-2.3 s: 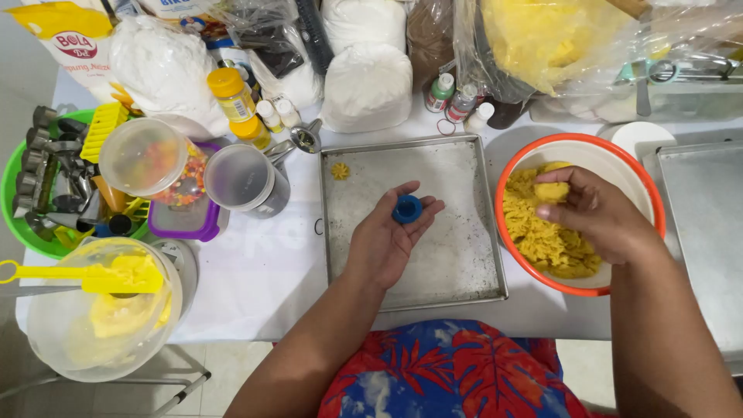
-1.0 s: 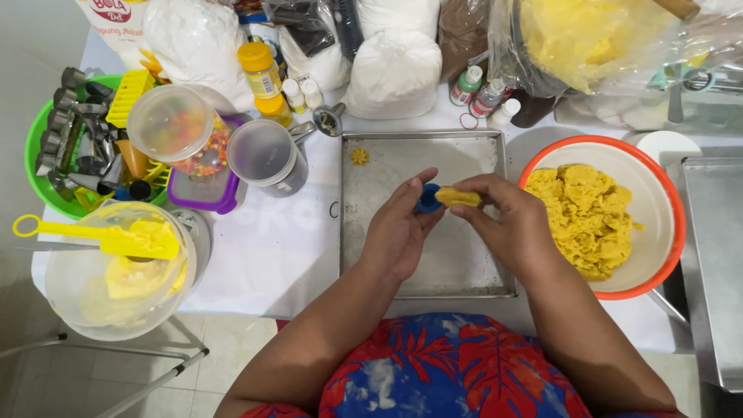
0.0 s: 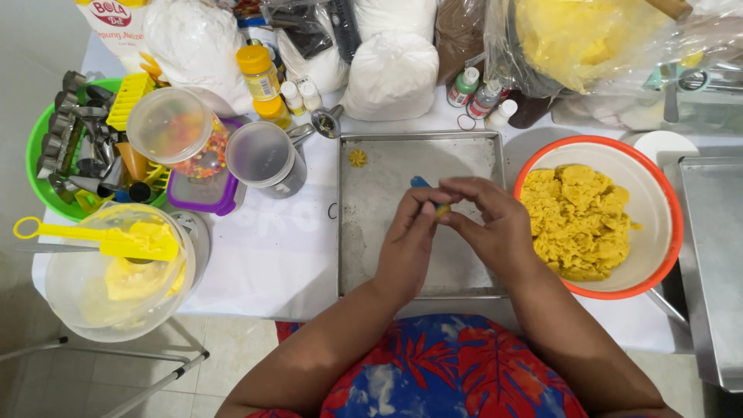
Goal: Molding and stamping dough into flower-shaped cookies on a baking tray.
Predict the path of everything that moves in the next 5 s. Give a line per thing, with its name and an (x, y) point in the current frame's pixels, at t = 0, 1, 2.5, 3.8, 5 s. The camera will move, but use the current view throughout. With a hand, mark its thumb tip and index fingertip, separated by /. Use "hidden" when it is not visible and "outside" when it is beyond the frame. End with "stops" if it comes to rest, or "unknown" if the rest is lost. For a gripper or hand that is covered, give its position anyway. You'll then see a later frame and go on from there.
small blue cookie mold: (424, 189) (433, 195) (412, 168) (373, 158) (375, 160)
yellow cookie dough piece: (441, 209) (438, 201) (417, 170) (380, 161) (382, 164)
left hand: (428, 201)/(446, 202) (429, 187)/(444, 180) (335, 195)/(333, 177) (371, 142)/(372, 146) (372, 144)/(373, 149)
right hand: (431, 217)/(442, 184) (439, 199)/(442, 187) (419, 168)/(417, 153) (374, 154)/(377, 145) (374, 149)/(387, 152)

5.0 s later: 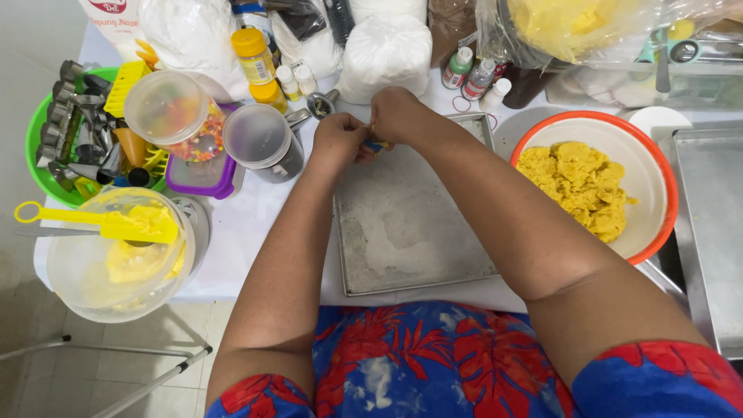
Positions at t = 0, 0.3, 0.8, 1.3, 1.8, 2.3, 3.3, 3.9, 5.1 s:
small blue cookie mold: (373, 145) (372, 146) (372, 146) (371, 142) (373, 140) (377, 131) (458, 212) (437, 210) (438, 199)
left hand: (369, 127)/(370, 133) (368, 128)/(369, 134) (368, 129)/(369, 135) (362, 126)/(367, 134) (334, 138)/(344, 132) (350, 149)/(357, 136) (455, 203)/(463, 188) (417, 200)/(438, 191) (420, 193)/(437, 182)
right hand: (371, 134)/(384, 137) (367, 136)/(382, 138) (369, 133)/(382, 137) (376, 133)/(385, 135) (374, 137)/(389, 138) (380, 129)/(389, 128) (464, 215)/(461, 195) (530, 217)/(541, 166) (561, 173)/(552, 162)

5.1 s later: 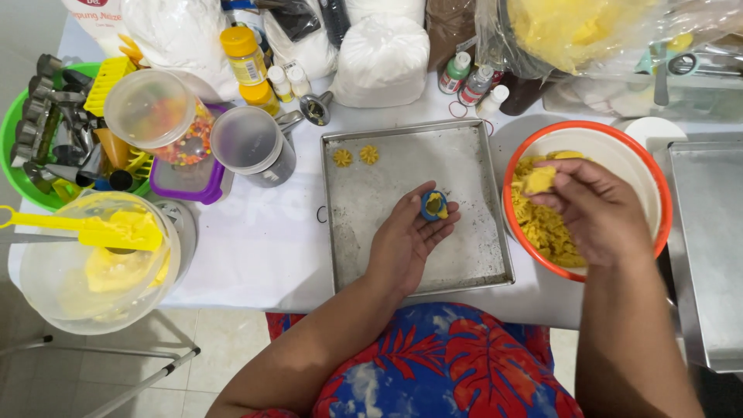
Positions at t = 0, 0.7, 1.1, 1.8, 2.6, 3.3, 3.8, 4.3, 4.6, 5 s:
small blue cookie mold: (434, 206) (428, 198) (426, 196) (428, 191) (431, 198) (430, 198) (413, 146) (396, 133) stops
yellow cookie dough piece: (537, 180) (433, 198) (432, 191) (431, 185) (434, 194) (435, 199) (414, 148) (402, 132) stops
left hand: (416, 199)/(433, 187) (414, 195)/(423, 180) (415, 190)/(422, 174) (408, 180)/(424, 169) (418, 183)/(433, 185) (418, 179)/(432, 178) (406, 131)/(409, 133) (396, 120)/(397, 124) (401, 126)/(395, 129) (399, 127)/(394, 130)
right hand: (558, 181)/(549, 170) (447, 220)/(430, 202) (457, 208)/(428, 193) (437, 197)/(442, 172) (447, 199)/(428, 175) (435, 204)/(436, 176) (416, 154)/(420, 131) (396, 128)/(407, 119) (394, 132)/(405, 121) (396, 135)/(402, 124)

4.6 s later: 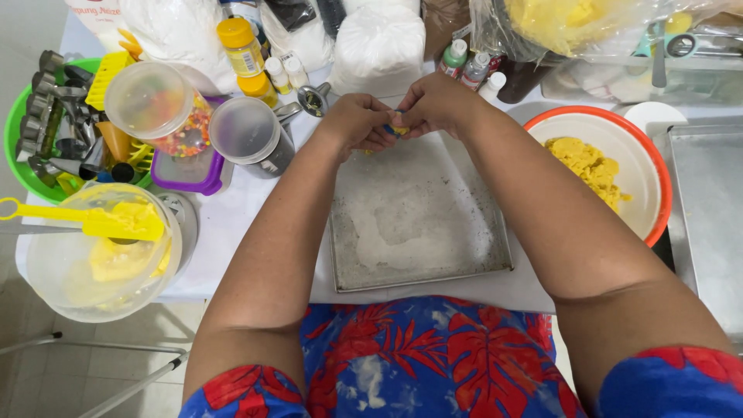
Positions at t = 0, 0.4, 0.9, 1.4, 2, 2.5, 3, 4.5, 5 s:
small blue cookie mold: (394, 127) (393, 129) (394, 129) (394, 129) (393, 130) (392, 133) (392, 133) (406, 104) (441, 196)
yellow cookie dough piece: (399, 127) (399, 127) (401, 126) (401, 127) (399, 129) (399, 132) (398, 133) (393, 142) (393, 142)
left hand: (400, 117)/(394, 120) (397, 118)/(393, 122) (398, 117)/(393, 121) (395, 118)/(390, 120) (396, 119)/(389, 121) (393, 120)/(389, 121) (394, 120)/(390, 121) (348, 127)/(355, 122) (417, 193)/(446, 206)
right hand: (393, 123)/(404, 112) (394, 127)/(400, 115) (404, 128)/(404, 118) (408, 124)/(403, 121) (405, 122)/(402, 122) (402, 120)/(403, 119) (402, 118)/(400, 115) (415, 100)/(413, 92) (454, 200)/(452, 184)

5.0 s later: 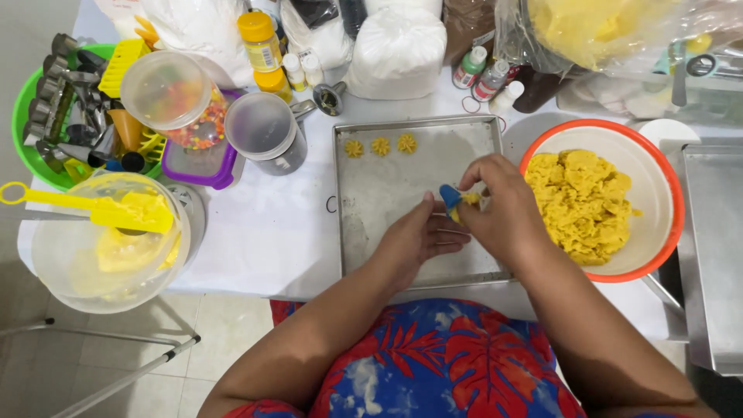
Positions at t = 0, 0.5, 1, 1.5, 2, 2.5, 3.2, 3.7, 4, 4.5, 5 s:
small blue cookie mold: (453, 200) (434, 215) (427, 211) (416, 200) (363, 192) (359, 192) (389, 191) (432, 194) stops
left hand: (429, 195)/(456, 209) (439, 204)/(449, 212) (433, 197)/(441, 206) (408, 184)/(425, 189) (347, 176)/(369, 178) (342, 178)/(364, 180) (380, 174)/(401, 179) (418, 172)/(447, 187) (419, 177)/(440, 196) (420, 179)/(438, 193) (418, 173)/(445, 180)
right hand: (465, 204)/(465, 188) (446, 221)/(448, 196) (443, 218)/(439, 190) (469, 194)/(462, 190) (558, 188)/(555, 183) (413, 169)/(404, 169) (579, 196)/(558, 180) (448, 209)/(446, 178) (451, 201)/(438, 197) (540, 177)/(532, 188) (606, 190)/(578, 172)

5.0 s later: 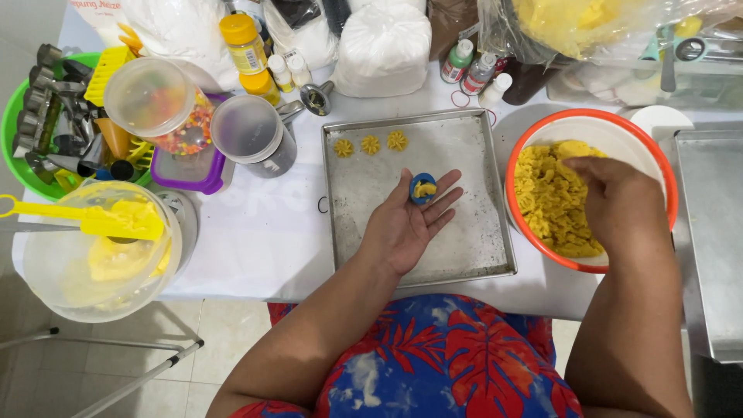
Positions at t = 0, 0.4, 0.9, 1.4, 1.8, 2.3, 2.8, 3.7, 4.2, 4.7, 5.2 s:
small blue cookie mold: (423, 188) (425, 187) (418, 188) (420, 187) (418, 185) (423, 186) (423, 193) (432, 204) stops
left hand: (406, 169)/(434, 176) (408, 166)/(437, 176) (402, 166)/(445, 174) (405, 166)/(449, 166) (416, 167)/(438, 172) (406, 163)/(436, 173) (409, 169)/(434, 185) (420, 182)/(434, 202) (421, 185)/(435, 205) (424, 184)/(440, 203) (418, 184)/(448, 190)
right hand: (598, 179)/(569, 162) (560, 176)/(529, 150) (460, 197)/(419, 188) (459, 207)/(423, 189) (461, 207)/(421, 193) (471, 203)/(435, 186) (458, 210)/(428, 192) (534, 202)/(520, 194) (561, 196)/(521, 176) (549, 193)/(549, 180) (583, 209)/(547, 188)

